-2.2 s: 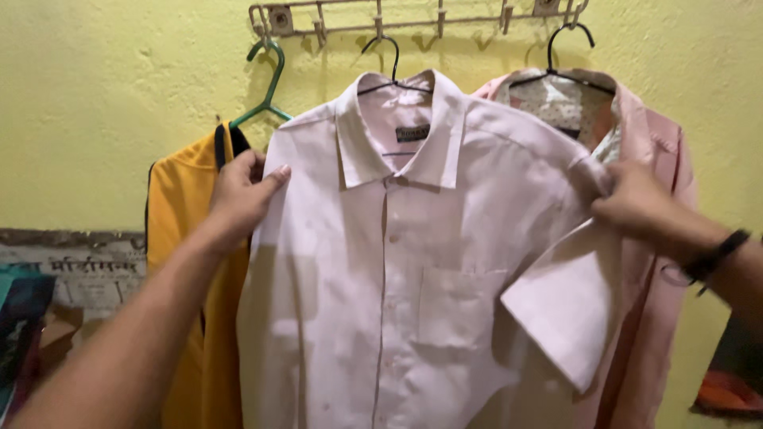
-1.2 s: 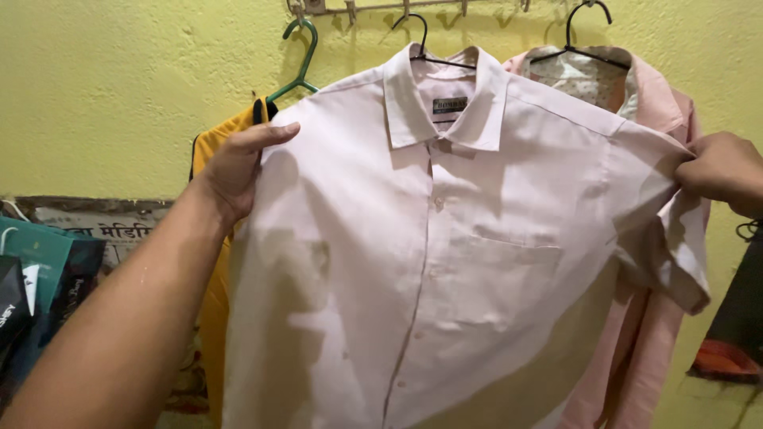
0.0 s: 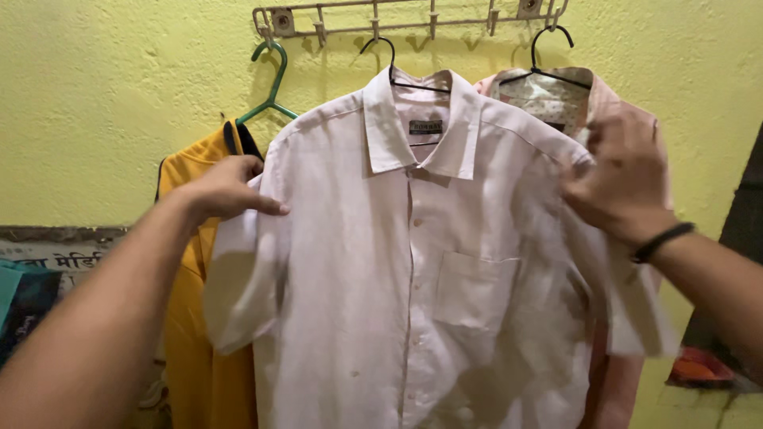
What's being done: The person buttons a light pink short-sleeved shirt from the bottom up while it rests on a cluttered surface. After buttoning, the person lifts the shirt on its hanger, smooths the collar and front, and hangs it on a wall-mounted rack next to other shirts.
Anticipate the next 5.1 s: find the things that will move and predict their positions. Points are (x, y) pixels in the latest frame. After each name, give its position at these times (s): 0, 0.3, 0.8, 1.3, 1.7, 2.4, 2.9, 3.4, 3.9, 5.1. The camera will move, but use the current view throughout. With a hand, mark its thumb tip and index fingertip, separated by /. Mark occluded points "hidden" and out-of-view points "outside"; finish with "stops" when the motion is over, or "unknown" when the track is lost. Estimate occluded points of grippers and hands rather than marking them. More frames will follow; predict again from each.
light pink short-sleeved shirt on black hanger: (420, 262) (415, 266) (411, 263) (414, 266) (420, 272) (406, 282) (414, 282) (409, 283) (416, 279) (406, 275)
left hand: (282, 210)/(267, 169) (277, 215)/(258, 176) (184, 209)/(174, 191) (323, 179)/(308, 145) (348, 290)/(336, 236) (294, 324)/(277, 325) (274, 382)/(256, 360) outside (407, 279)/(411, 214) (389, 106)/(364, 79)
right hand: (563, 157)/(591, 134) (542, 163)/(549, 151) (555, 176)/(561, 164) (587, 244)/(591, 238) (660, 205)/(664, 191) (554, 361)/(561, 358) (566, 368)/(572, 365) (592, 377)/(608, 369) (471, 278)/(463, 260) (457, 121)/(480, 95)

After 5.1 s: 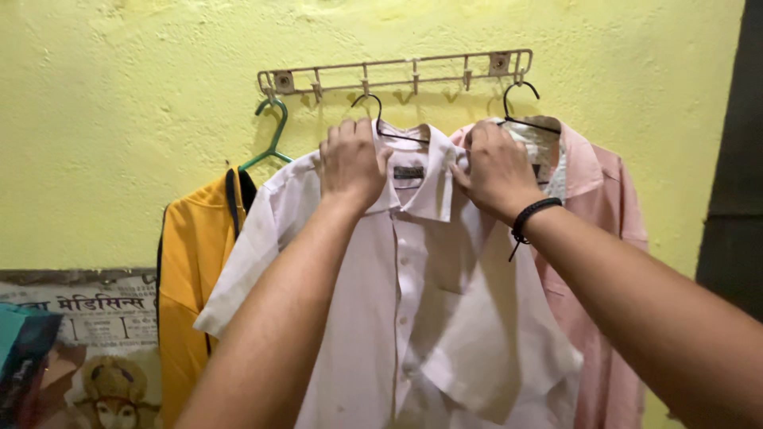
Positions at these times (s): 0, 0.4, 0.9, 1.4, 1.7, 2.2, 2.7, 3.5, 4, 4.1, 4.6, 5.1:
light pink short-sleeved shirt on black hanger: (403, 310) (401, 309) (404, 308) (395, 306) (399, 310) (410, 306) (403, 306) (398, 314) outside stops
left hand: (389, 151)/(366, 127) (378, 149)/(367, 129) (381, 156)/(373, 122) (351, 142)/(341, 141) (347, 155)/(334, 158) (352, 167)/(345, 129) (380, 212)/(347, 161) (385, 362)/(370, 303) outside/(360, 369) outside/(299, 397) unknown
right hand: (451, 165)/(470, 143) (452, 157)/(466, 146) (443, 153)/(456, 145) (435, 135)/(445, 142) (448, 150)/(450, 143) (448, 144)/(457, 133) (452, 210)/(465, 162) (451, 333)/(447, 294) (363, 376)/(351, 344) (328, 424)/(309, 374) outside outside

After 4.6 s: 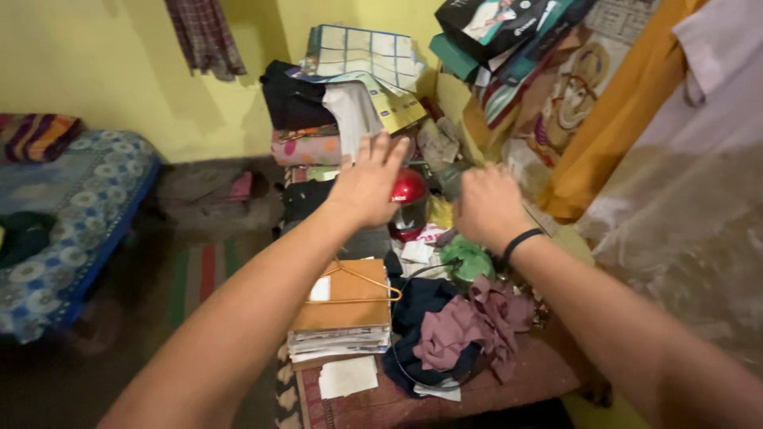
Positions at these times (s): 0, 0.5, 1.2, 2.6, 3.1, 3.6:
mauve patterned garment: (475, 328) (475, 328) (469, 341) (481, 335) (464, 266) (424, 273)
left hand: (395, 207)/(403, 136) (307, 283)/(301, 232) (376, 324)/(367, 287) (441, 313)/(437, 296) (429, 251)/(422, 238) (375, 211)/(370, 206)
right hand: (461, 203)/(473, 188) (377, 335)/(384, 333) (428, 365)/(439, 362) (458, 289)/(465, 285) (443, 225)/(437, 220) (440, 221)/(436, 228)

